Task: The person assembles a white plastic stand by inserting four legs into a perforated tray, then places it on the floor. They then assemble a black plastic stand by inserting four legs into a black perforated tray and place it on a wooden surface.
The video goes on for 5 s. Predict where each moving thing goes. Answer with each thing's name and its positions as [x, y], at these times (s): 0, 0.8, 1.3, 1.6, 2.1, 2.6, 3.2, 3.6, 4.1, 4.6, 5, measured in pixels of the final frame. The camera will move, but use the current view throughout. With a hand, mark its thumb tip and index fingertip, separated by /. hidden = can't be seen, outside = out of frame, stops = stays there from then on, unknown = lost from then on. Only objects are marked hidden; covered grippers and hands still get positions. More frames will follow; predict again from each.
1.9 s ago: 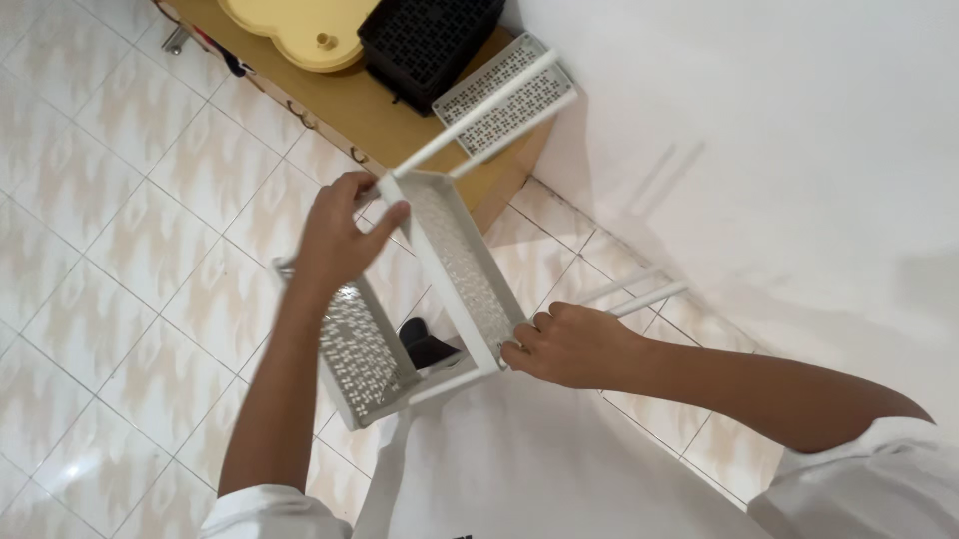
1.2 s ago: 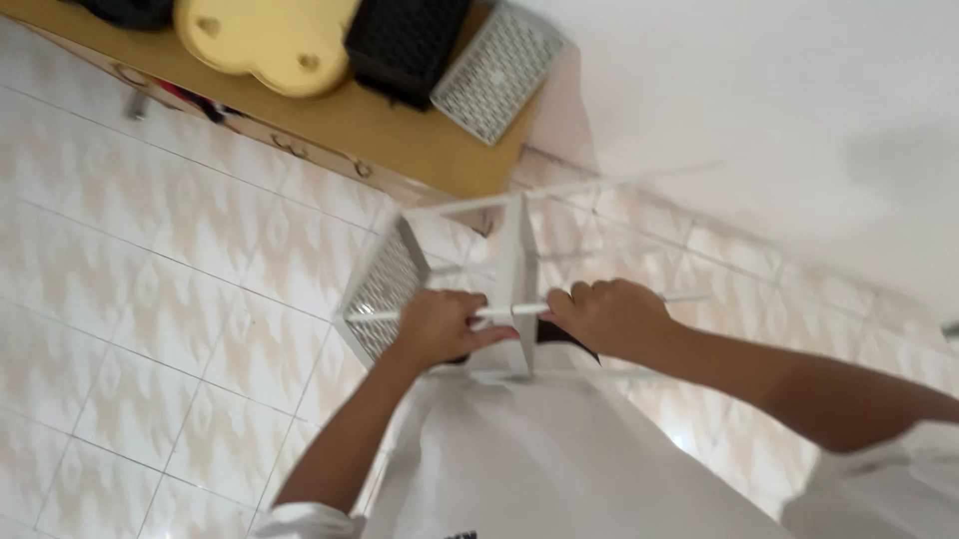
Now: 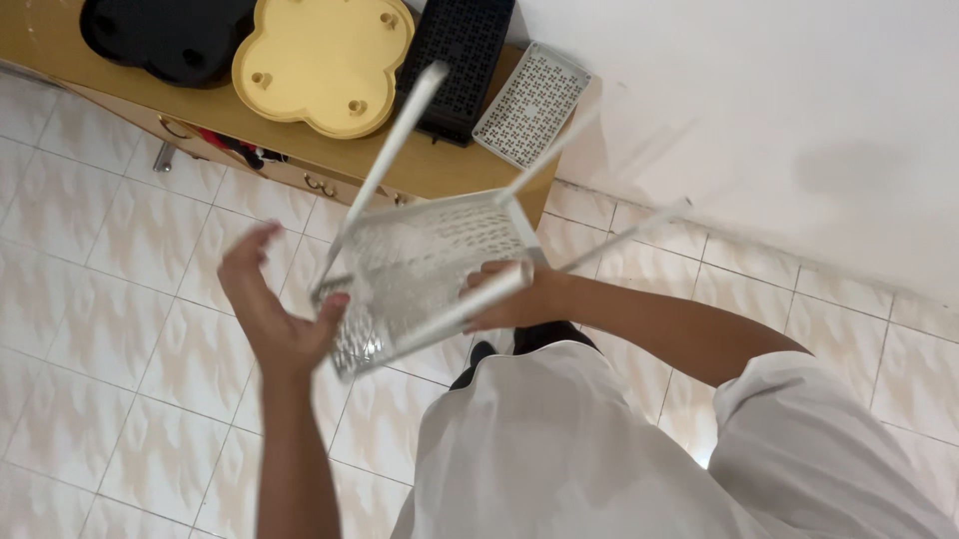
white plastic rack with legs: [435, 277] [336, 293] [383, 269] [415, 226] [441, 207] [508, 214] [683, 209] [794, 198] [818, 214] [716, 251] [657, 310]
white perforated tray: [532, 105] [523, 132] [558, 137] [657, 131] [812, 134] [904, 188] outside outside outside outside outside
left hand: [347, 296]/[279, 241] [316, 341]/[298, 331] [327, 308]/[315, 294] [393, 277]/[358, 251] [449, 297]/[398, 261] [494, 321]/[449, 275] [657, 308]/[617, 268] [781, 316]/[737, 268] [817, 330]/[763, 286] [705, 338]/[658, 293] [542, 285]/[535, 268]
right hand: [476, 327]/[474, 312] [494, 179]/[506, 172] [560, 194]/[560, 182] [737, 145]/[731, 155] [884, 306]/[896, 252] [936, 392]/outside outside outside outside outside outside

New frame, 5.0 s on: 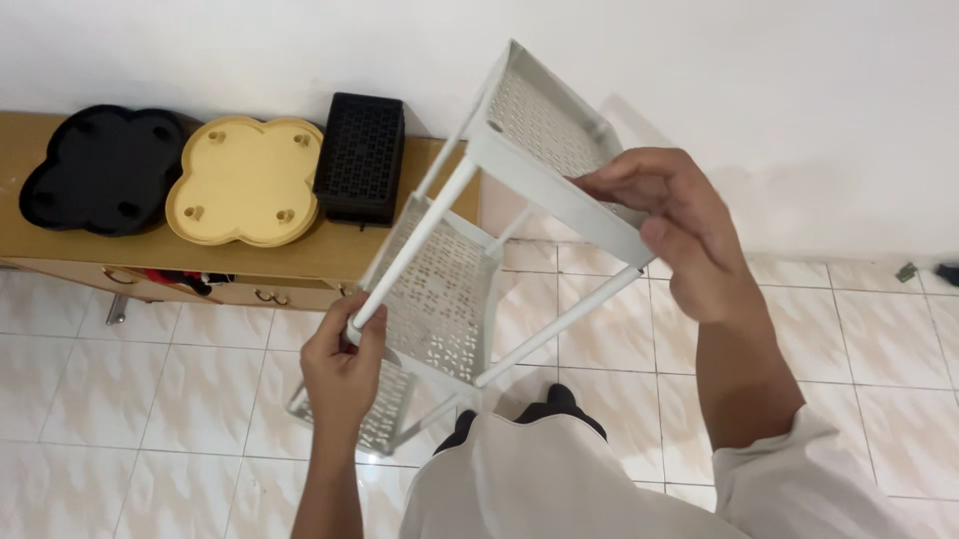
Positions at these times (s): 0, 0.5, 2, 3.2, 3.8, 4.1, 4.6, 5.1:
white plastic rack with legs: [432, 292] [462, 295] [580, 263] [544, 189] [531, 254] [487, 278] [448, 304] [458, 285]
white perforated tray: [557, 147] [530, 133] [571, 98] [570, 168] [632, 174] [588, 205] [516, 269] [503, 302]
left hand: [379, 310]/[375, 299] [397, 328]/[399, 323] [547, 294]/[508, 277] [569, 300]/[570, 318] [470, 118]/[480, 92] [413, 148]/[428, 120] [332, 199]/[362, 235] [306, 250]/[362, 252]
right hand: [640, 219]/[617, 174] [702, 235]/[585, 236] [702, 175]/[691, 214] [700, 247]/[663, 231] [771, 211]/[705, 178] [738, 248]/[677, 214] [688, 343]/[629, 285] [683, 422]/[651, 405]

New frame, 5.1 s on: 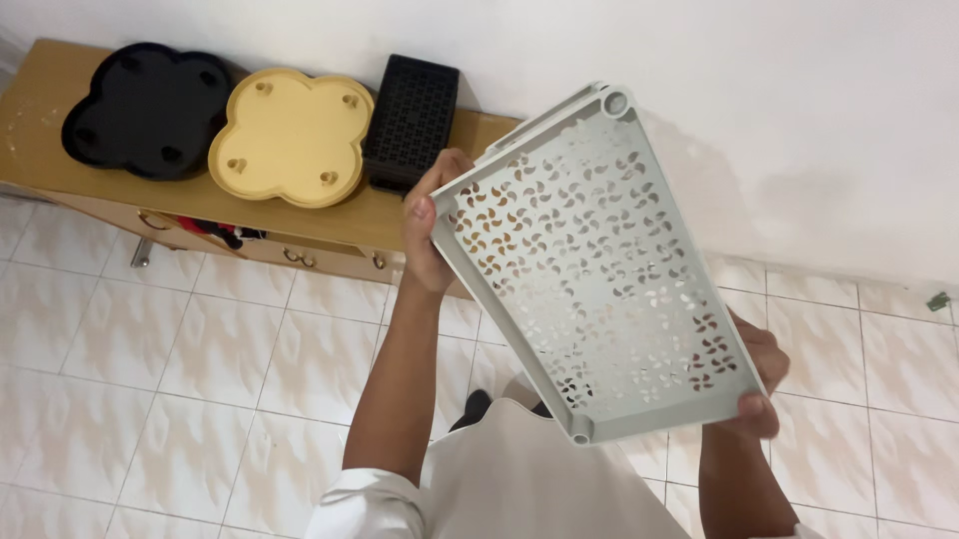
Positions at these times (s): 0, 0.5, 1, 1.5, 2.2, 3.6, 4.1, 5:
white plastic rack with legs: [547, 247] [609, 211] [673, 257] [647, 273] [537, 223] [790, 261] [855, 203] [763, 174]
white perforated tray: [592, 266] [729, 225] [841, 201] [830, 196] [639, 271] [589, 308] [659, 276] [708, 296]
left hand: [421, 196]/[455, 206] [542, 199]/[581, 173] [713, 191]/[744, 120] [718, 227]/[784, 180] [489, 240]/[487, 182] [755, 293]/[699, 272] [757, 272]/[706, 272] [709, 257]/[683, 220]
right hand: [754, 396]/[716, 379] [894, 307]/[829, 300] outside/[895, 240] [958, 228]/[873, 208] [825, 308]/[722, 263] [741, 254]/[779, 240] [781, 235]/[831, 210] [855, 281]/[772, 250]

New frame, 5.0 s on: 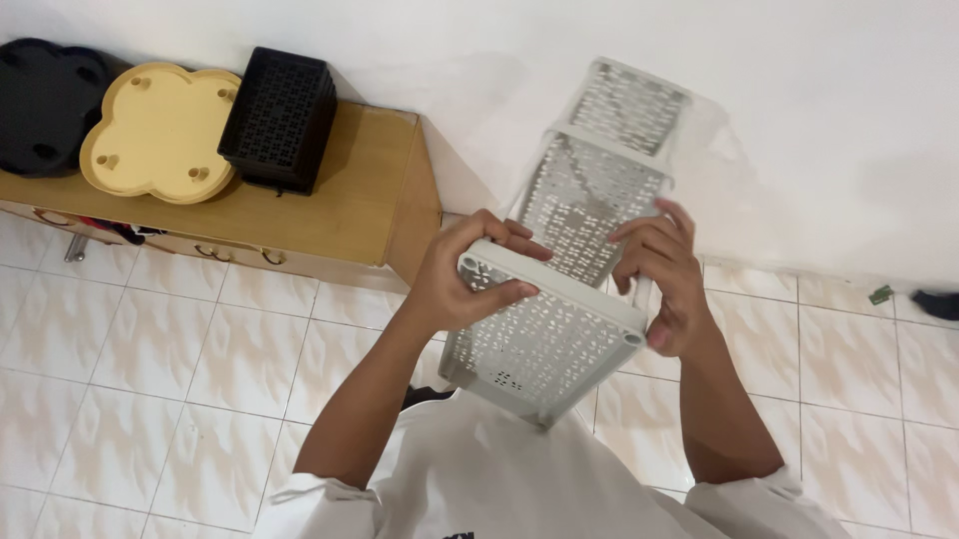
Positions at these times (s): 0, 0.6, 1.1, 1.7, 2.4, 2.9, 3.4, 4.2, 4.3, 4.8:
white plastic rack with legs: [589, 210] [567, 140] [492, 123] [412, 342] [438, 367] [443, 366] [462, 261] [500, 303] [493, 304] [523, 233]
white perforated tray: [536, 337] [577, 351] [607, 307] [606, 384] [613, 400] [598, 316] [552, 131] [528, 209] [528, 216] [550, 209]
left hand: [538, 296]/[511, 259] [574, 358]/[531, 312] [566, 364]/[528, 313] [527, 309]/[500, 287] [547, 370]/[498, 367] [512, 291]/[485, 315] [471, 219]/[460, 257] [461, 258]/[450, 299] [465, 266]/[449, 307] [464, 312]/[489, 304]
right hand: [657, 329]/[623, 281] [680, 352]/[680, 287] [750, 259]/[684, 264] [706, 300]/[614, 308] [659, 293]/[555, 289] [685, 267]/[632, 234] [702, 257]/[600, 242] [580, 287]/[555, 291] [577, 291]/[552, 302] [640, 319]/[614, 335]

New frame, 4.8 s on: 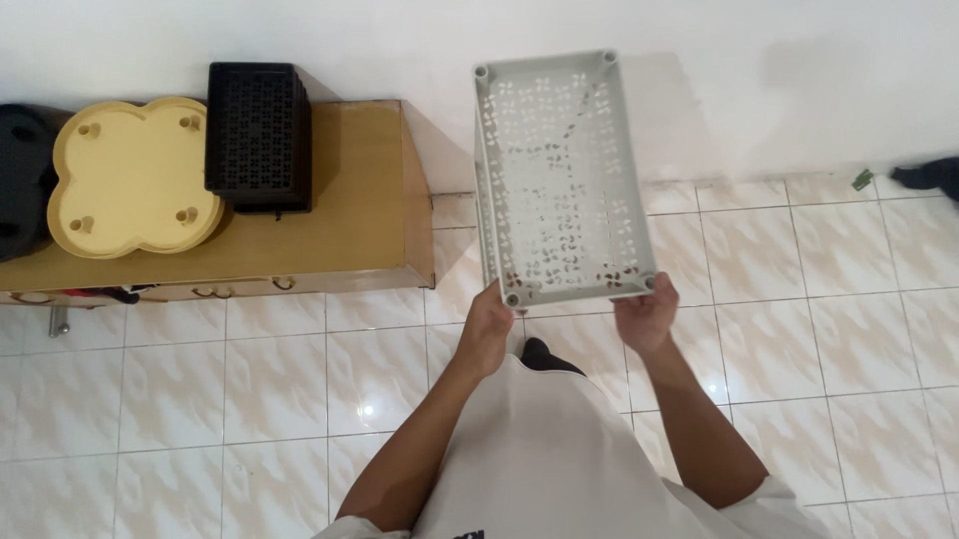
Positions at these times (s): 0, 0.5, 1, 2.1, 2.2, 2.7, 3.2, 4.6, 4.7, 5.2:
white plastic rack with legs: [539, 210] [576, 306] [550, 371] [762, 259] [753, 262] [780, 173] [808, 172] [635, 179] [632, 183] [618, 173]
white perforated tray: [563, 180] [607, 305] [604, 302] [844, 251] [845, 241] [918, 45] [958, 68] [657, 145] [652, 145] [637, 136]
left hand: [502, 305]/[519, 290] [460, 218]/[471, 200] [449, 248]/[450, 226] [650, 230]/[607, 199] [662, 230]/[637, 190] [700, 187]/[694, 209] [745, 200]/[731, 235] [566, 249]/[557, 247] [565, 245]/[557, 243] [562, 230]/[557, 229]
right hand: [667, 275]/[643, 296] [787, 298]/[715, 261] [763, 321]/[684, 274] [928, 314]/[874, 255] [956, 288]/[888, 253] [839, 244]/[774, 221] [834, 238]/[814, 248] [657, 250]/[655, 245] [653, 246]/[651, 239] [643, 230]/[640, 224]

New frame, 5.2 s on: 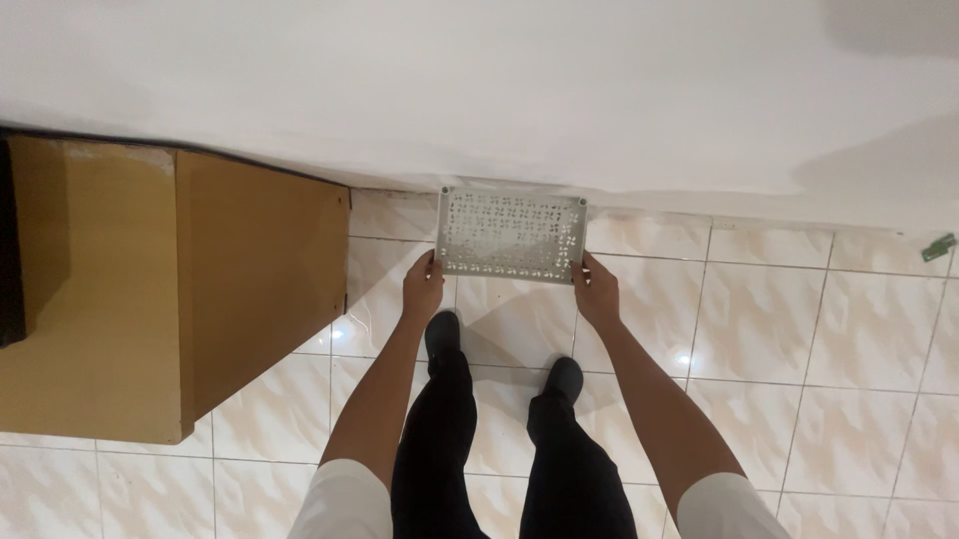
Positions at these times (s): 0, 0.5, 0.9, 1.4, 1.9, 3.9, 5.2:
left hand: [442, 250]/[440, 238] [450, 252]/[440, 236] [450, 327]/[444, 313] [411, 474]/[407, 456] outside unknown
right hand: [571, 260]/[573, 244] [573, 250]/[593, 227] [601, 350]/[626, 322] [609, 517]/[610, 486] outside outside outside

